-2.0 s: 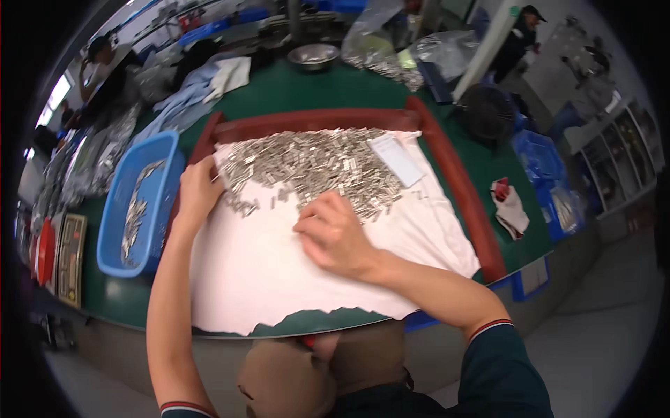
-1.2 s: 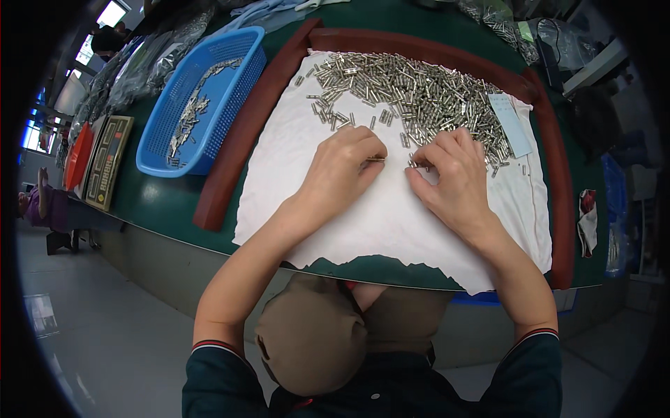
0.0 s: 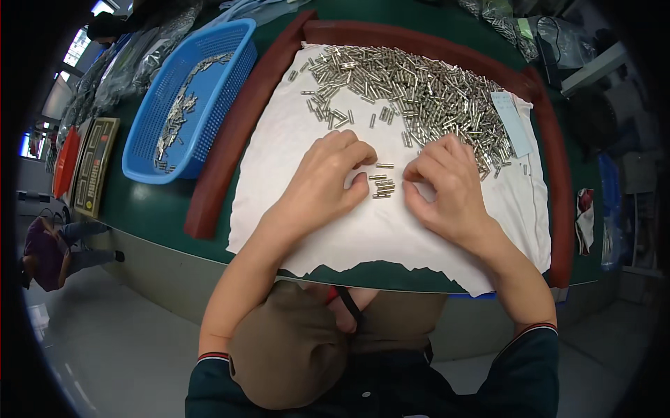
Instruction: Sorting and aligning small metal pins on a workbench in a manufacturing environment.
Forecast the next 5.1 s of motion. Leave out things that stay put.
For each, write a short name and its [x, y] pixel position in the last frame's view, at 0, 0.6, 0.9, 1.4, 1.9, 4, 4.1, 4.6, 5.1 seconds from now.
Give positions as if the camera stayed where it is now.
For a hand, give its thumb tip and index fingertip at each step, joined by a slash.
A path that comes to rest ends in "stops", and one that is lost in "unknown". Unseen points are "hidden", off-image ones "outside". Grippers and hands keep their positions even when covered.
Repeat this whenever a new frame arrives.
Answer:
small bunch of metal pins: [382, 184] [387, 184] [385, 184] [389, 201] [387, 202] [378, 200] stops
left hand: [354, 176]/[364, 162] [367, 181]/[379, 166] [365, 180]/[375, 169] [364, 189]/[374, 183] [363, 190]/[371, 184] [349, 250]/[366, 220] unknown
right hand: [410, 183]/[411, 178] [404, 181]/[398, 168] [407, 183]/[397, 168] [406, 194]/[400, 190] [400, 197]/[396, 189] unknown

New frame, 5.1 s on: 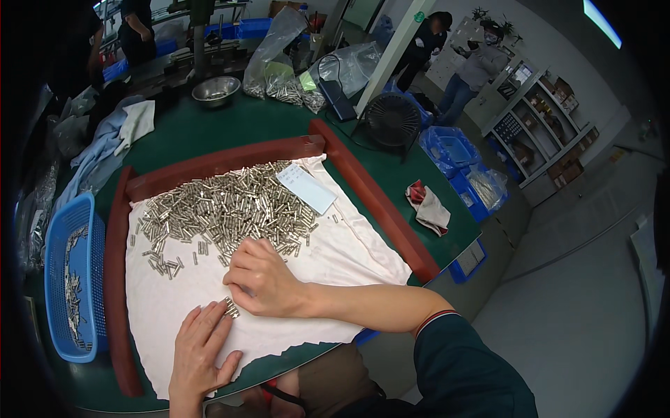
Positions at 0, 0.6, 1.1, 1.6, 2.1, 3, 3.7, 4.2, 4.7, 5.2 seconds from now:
left hand: [235, 356]/[225, 321] [238, 352]/[219, 312] [237, 350]/[216, 310] [236, 349]/[214, 307] [232, 347]/[211, 305] [225, 342]/[210, 308] [233, 348]/[217, 308] [230, 348]/[220, 313] stops

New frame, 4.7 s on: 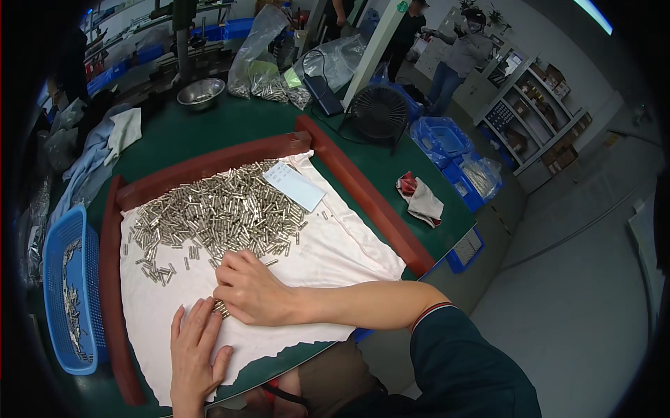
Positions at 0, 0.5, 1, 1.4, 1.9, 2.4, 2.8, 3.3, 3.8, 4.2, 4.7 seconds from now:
small bunch of metal pins: [221, 308] [221, 310] [224, 311] [225, 316] [227, 308] [226, 312] [227, 315] [230, 319] [231, 320] [229, 311] [228, 310]
left hand: [227, 352]/[215, 316] [226, 354]/[216, 320] [226, 355]/[219, 325] [226, 359]/[220, 331] [214, 345]/[215, 330] [217, 347]/[221, 328] [216, 344]/[221, 322] [219, 351]/[223, 328] [227, 362]/[228, 337] [222, 352]/[224, 322] [221, 354]/[223, 325]
right hand: [224, 303]/[220, 298] [224, 303]/[219, 299] [225, 303]/[222, 299] [225, 307]/[222, 303] [234, 292]/[226, 293] [238, 297]/[231, 298] [240, 303]/[235, 306] [242, 302]/[234, 305] [240, 298]/[231, 299] [239, 288]/[230, 290] [239, 289]/[230, 291]

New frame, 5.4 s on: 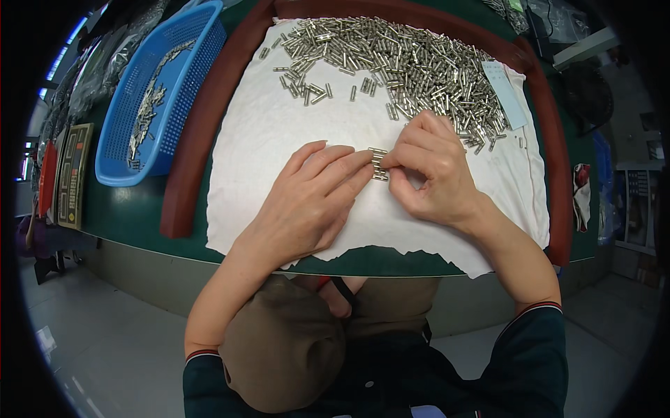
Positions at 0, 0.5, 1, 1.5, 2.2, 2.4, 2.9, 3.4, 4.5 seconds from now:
small bunch of metal pins: [379, 164] [377, 162] [378, 164] [378, 166] [374, 171] [375, 172] [371, 172] hidden [324, 92]
left hand: [338, 201]/[365, 168] [341, 202]/[364, 168] [344, 202]/[360, 173] [343, 207]/[360, 180] [341, 196]/[354, 170] [339, 193]/[347, 165] [357, 185]/[364, 156] [356, 178]/[358, 169] [323, 80]/[318, 100]
right hand: [398, 166]/[390, 165] [396, 162]/[394, 162] [396, 165]/[394, 165] [397, 172]/[391, 170] [394, 164]/[386, 161] [400, 158]/[392, 155] [406, 136]/[399, 132] [405, 138]/[400, 133] [408, 143]/[397, 135]

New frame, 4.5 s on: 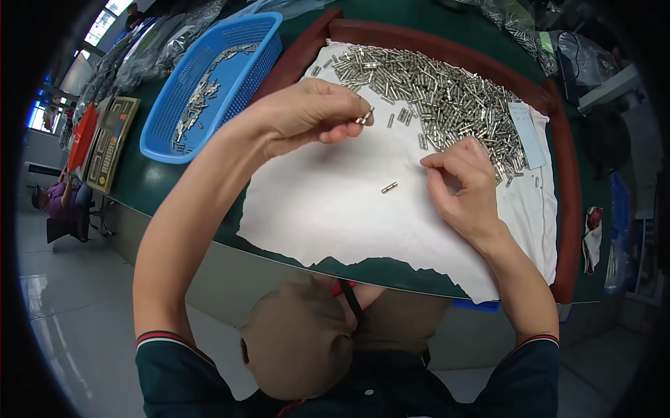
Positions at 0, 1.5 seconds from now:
left hand: [365, 106]/[359, 123] [198, 100]/[192, 96]
right hand: [433, 172]/[423, 164] [406, 189]/[403, 179]

